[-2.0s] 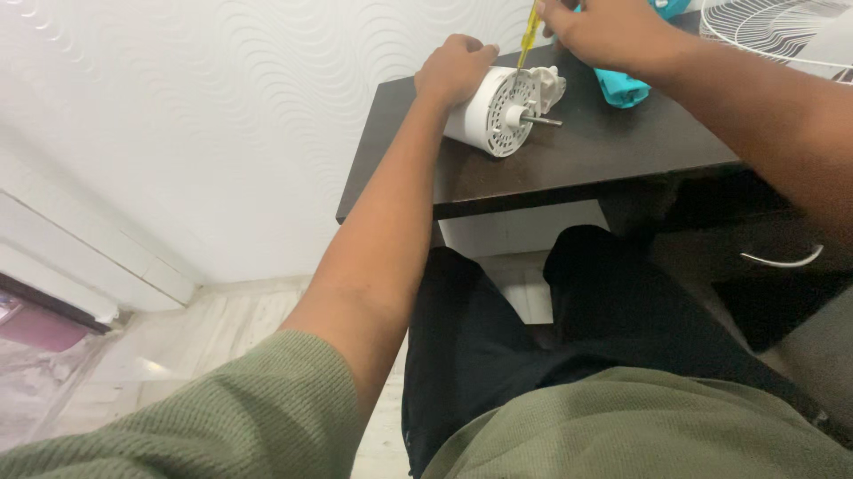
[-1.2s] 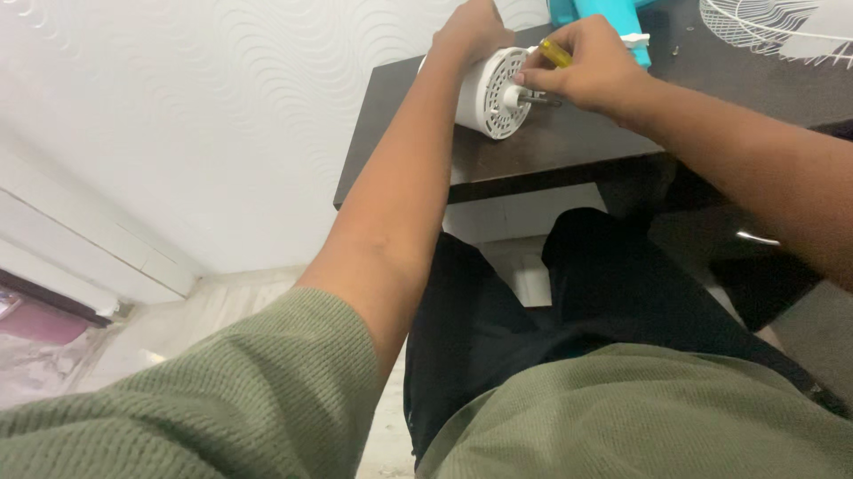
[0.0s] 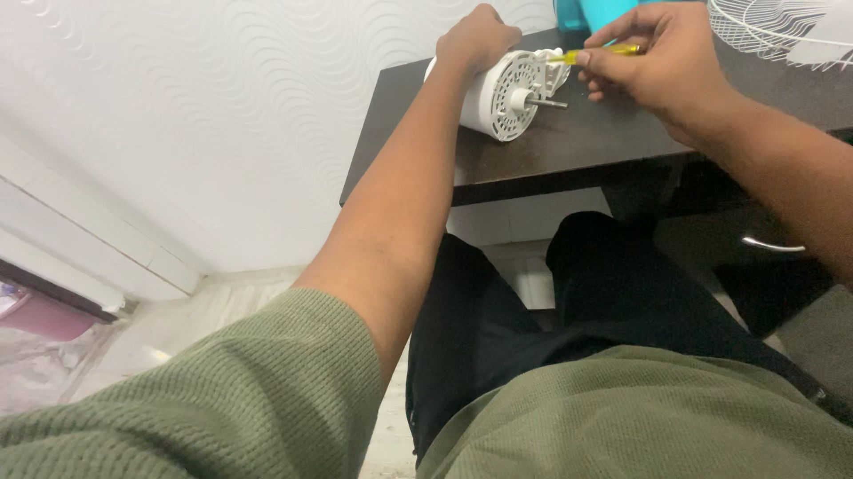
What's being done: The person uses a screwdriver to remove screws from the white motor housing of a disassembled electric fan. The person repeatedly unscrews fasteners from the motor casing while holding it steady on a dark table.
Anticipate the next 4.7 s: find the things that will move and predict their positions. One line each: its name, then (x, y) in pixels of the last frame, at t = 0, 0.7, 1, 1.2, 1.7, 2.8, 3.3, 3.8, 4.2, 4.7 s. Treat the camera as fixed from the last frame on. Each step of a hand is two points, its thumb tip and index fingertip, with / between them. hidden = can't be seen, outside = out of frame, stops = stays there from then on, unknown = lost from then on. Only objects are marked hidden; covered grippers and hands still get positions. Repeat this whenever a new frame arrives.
yellow screwdriver: (586, 56) (577, 71) (572, 78) (572, 64) (571, 27) (531, 29) (563, 30) (557, 102) (553, 107) (549, 107)
right hand: (585, 52)/(587, 48) (572, 74)/(578, 66) (558, 86)/(568, 69) (559, 73)/(565, 60) (545, 48)/(554, 38) (519, 4)/(530, 25) (554, 1)/(554, 26) (560, 108)/(557, 94) (537, 114)/(540, 99) (530, 106)/(547, 106)

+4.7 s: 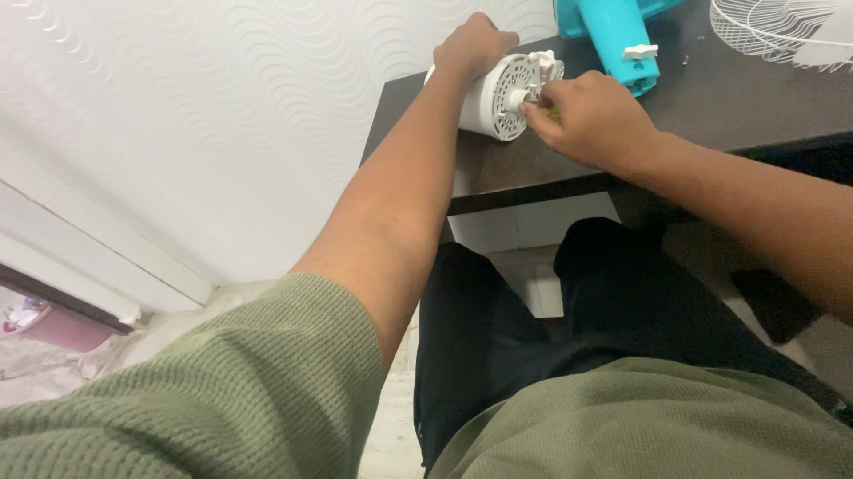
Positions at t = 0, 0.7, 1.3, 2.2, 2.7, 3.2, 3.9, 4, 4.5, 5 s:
yellow screwdriver: (548, 113) (551, 113) (550, 113) (533, 121) (568, 84) (566, 81) (567, 77) (559, 77) (557, 76) (569, 70)
right hand: (529, 113)/(546, 113) (537, 118)/(527, 106) (529, 117)/(540, 105) (536, 133)/(525, 111) (551, 88)/(553, 74) (550, 85)/(552, 73) (544, 79)/(555, 73) (544, 84)/(550, 73) (548, 84)/(551, 64) (545, 81)/(552, 65)

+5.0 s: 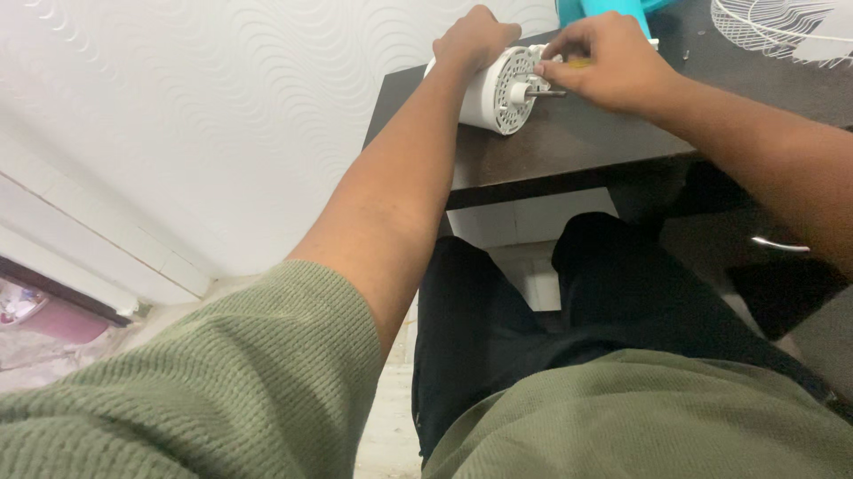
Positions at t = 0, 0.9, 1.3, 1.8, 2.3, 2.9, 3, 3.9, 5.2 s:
yellow screwdriver: (570, 63) (553, 77) (560, 63) (541, 10) (527, 19) (546, 55) (545, 57) (562, 53) (681, 53)
left hand: (512, 35)/(492, 33) (513, 35)/(492, 33) (513, 35)/(491, 31) (516, 32)/(489, 29) (522, 30)/(489, 33) (511, 36)/(489, 34) (511, 36)/(490, 36) (514, 37)/(492, 36) (653, 52)/(648, 51)
right hand: (546, 73)/(554, 57) (547, 77)/(549, 80) (544, 74)/(544, 56) (526, 5)/outside outside/(520, 26) (518, 88)/(533, 72) (517, 88)/(531, 75) (547, 70)/(560, 70) (657, 65)/(661, 58)

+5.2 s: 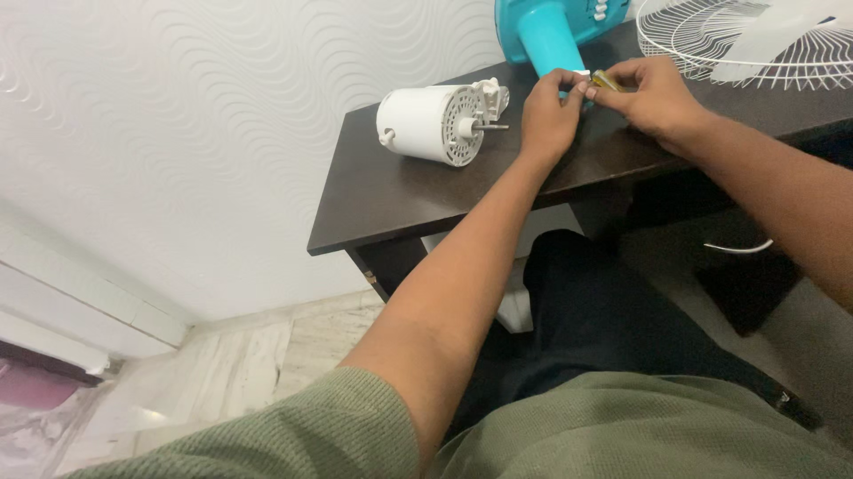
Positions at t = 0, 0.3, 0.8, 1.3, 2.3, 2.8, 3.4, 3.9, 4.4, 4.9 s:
yellow screwdriver: (608, 82) (620, 78) (636, 75) (636, 59) (626, 63) (620, 59) (646, 38) (530, 113) (522, 121) (550, 100)
white fan motor housing: (435, 124) (435, 124) (435, 124) (435, 124) (435, 124) (442, 124) (440, 123) (441, 118) (445, 119) (459, 111)
small metal screw: (586, 89) (591, 89) (597, 88) hidden hidden hidden hidden (628, 93) stops
left hand: (583, 82)/(579, 81) (588, 88)/(584, 87) (591, 81)/(597, 88) (590, 80)/(592, 88) (538, 19)/(519, 20) (452, 67)/(438, 75) (451, 69)/(436, 74) (425, 58)/(426, 79) (475, 118)/(450, 77) (478, 156)/(473, 67)
right hand: (589, 94)/(592, 87) (596, 94)/(600, 83) (604, 93)/(607, 83) (631, 82)/(637, 69) (611, 68)/(633, 65) (608, 64)/(631, 72) (623, 34)/(622, 56) (503, 113)/(506, 114) (500, 120)/(508, 125) (527, 85)/(526, 114)

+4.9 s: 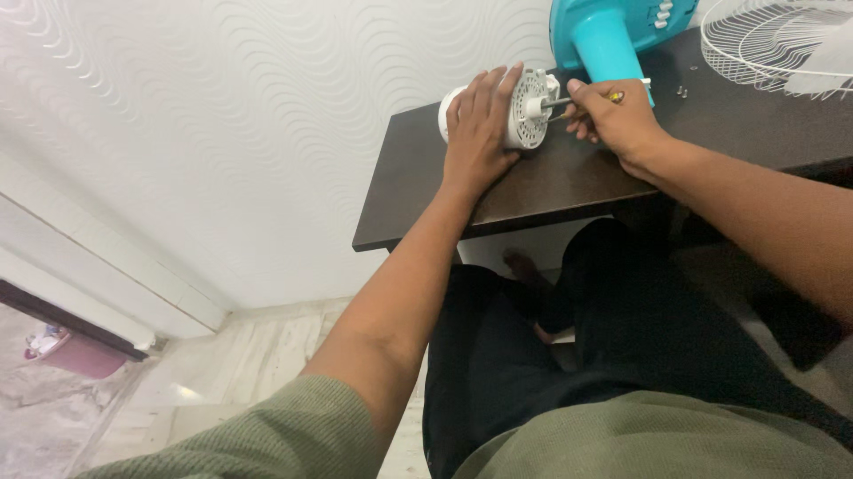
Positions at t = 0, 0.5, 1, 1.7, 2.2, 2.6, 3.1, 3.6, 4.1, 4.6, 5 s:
yellow screwdriver: (594, 101) (581, 101) (577, 104) (566, 114) (551, 127) (549, 124) (552, 124) (561, 134) (563, 123) stops
white fan motor housing: (498, 112) (491, 103) (487, 106) stops
left hand: (517, 156)/(516, 68) (518, 142)/(481, 61) (514, 142)/(480, 63) (511, 141)/(488, 67) (512, 140)/(487, 72) (510, 141)/(488, 72) (515, 147)/(493, 69) (510, 149)/(498, 74) (507, 154)/(499, 75) (507, 150)/(497, 74) (510, 149)/(493, 71)
right hand: (571, 86)/(568, 115) (571, 96)/(563, 93) (562, 100)/(554, 105) (555, 106)/(562, 130) (544, 127)/(550, 124) (550, 132)/(549, 119) (544, 125)/(553, 125) (546, 134)/(560, 127) (554, 133)/(551, 122) (556, 125)/(557, 120) (557, 120)/(563, 123)

